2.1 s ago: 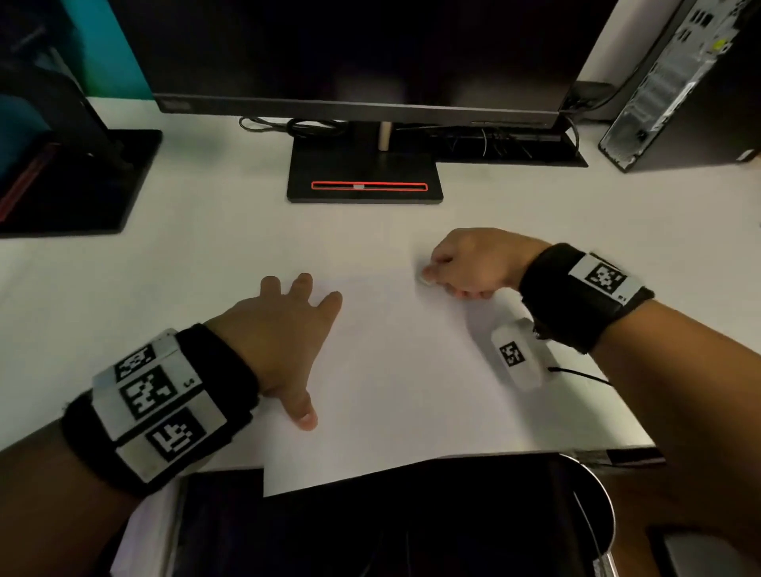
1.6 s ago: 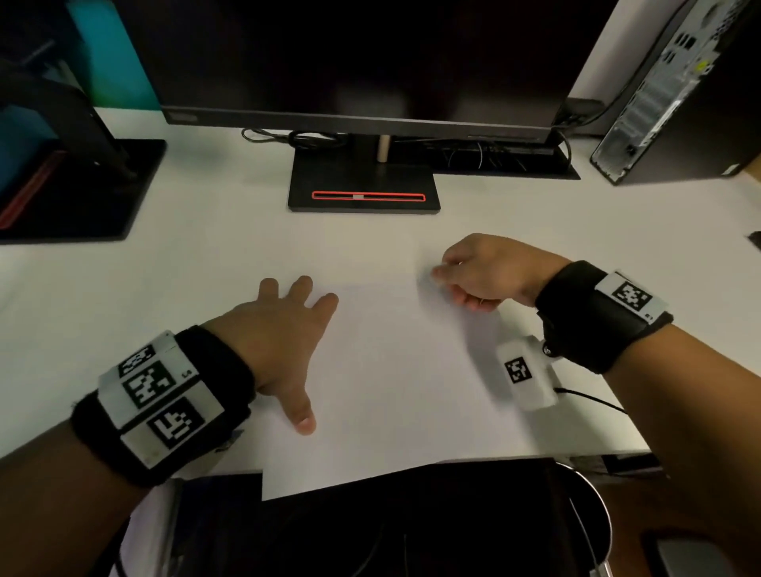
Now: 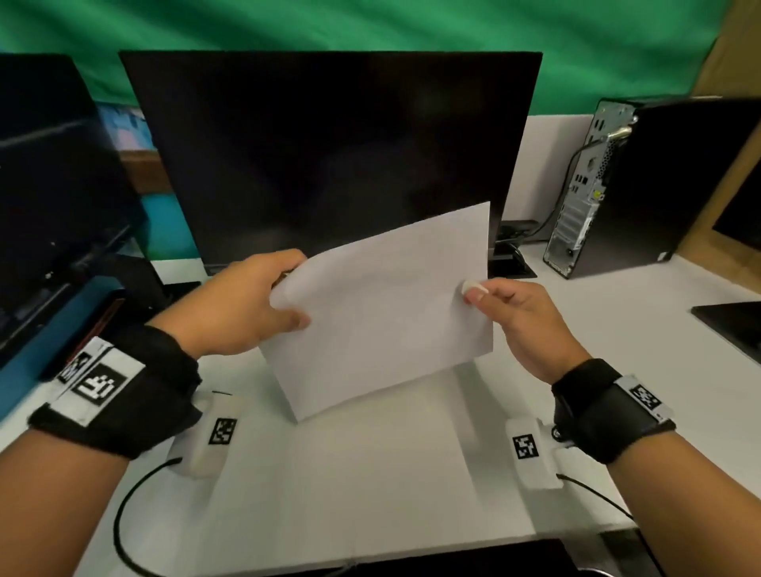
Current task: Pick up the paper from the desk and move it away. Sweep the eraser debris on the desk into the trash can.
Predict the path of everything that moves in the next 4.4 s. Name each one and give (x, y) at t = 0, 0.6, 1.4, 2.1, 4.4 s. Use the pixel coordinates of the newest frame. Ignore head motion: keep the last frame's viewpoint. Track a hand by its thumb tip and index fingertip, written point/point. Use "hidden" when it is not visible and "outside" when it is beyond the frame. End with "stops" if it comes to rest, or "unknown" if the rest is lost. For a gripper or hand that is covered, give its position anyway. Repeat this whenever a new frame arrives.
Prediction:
white paper sheet: (383, 309) (224, 391) (151, 411) stops
small white eraser: (472, 288) (283, 351) (229, 384) (185, 411) (185, 411)
left hand: (316, 321)/(324, 286) (148, 409)/(131, 371) (258, 410)/(244, 384) unknown
right hand: (469, 291)/(460, 304) (282, 354)/(311, 364) (280, 367)/(307, 392) unknown

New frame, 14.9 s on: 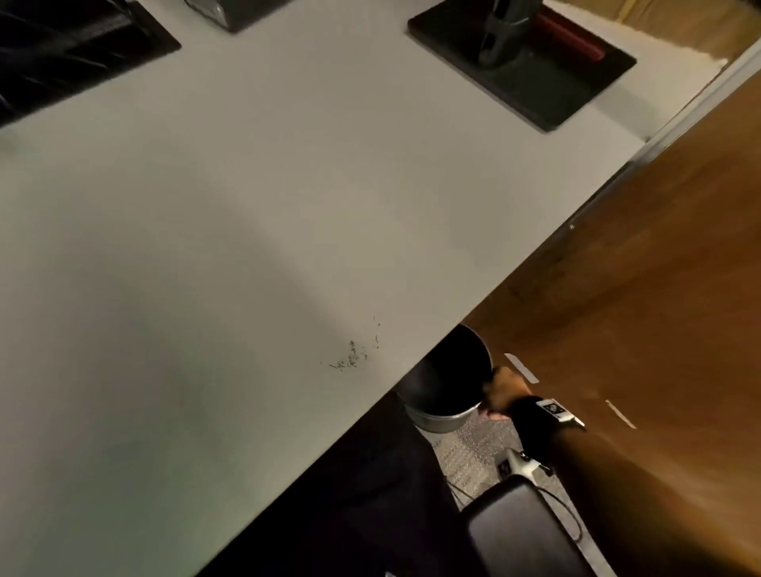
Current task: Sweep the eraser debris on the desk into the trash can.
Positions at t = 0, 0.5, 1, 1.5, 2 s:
round metal trash can: hidden hidden (455, 393) (470, 399) (485, 408)

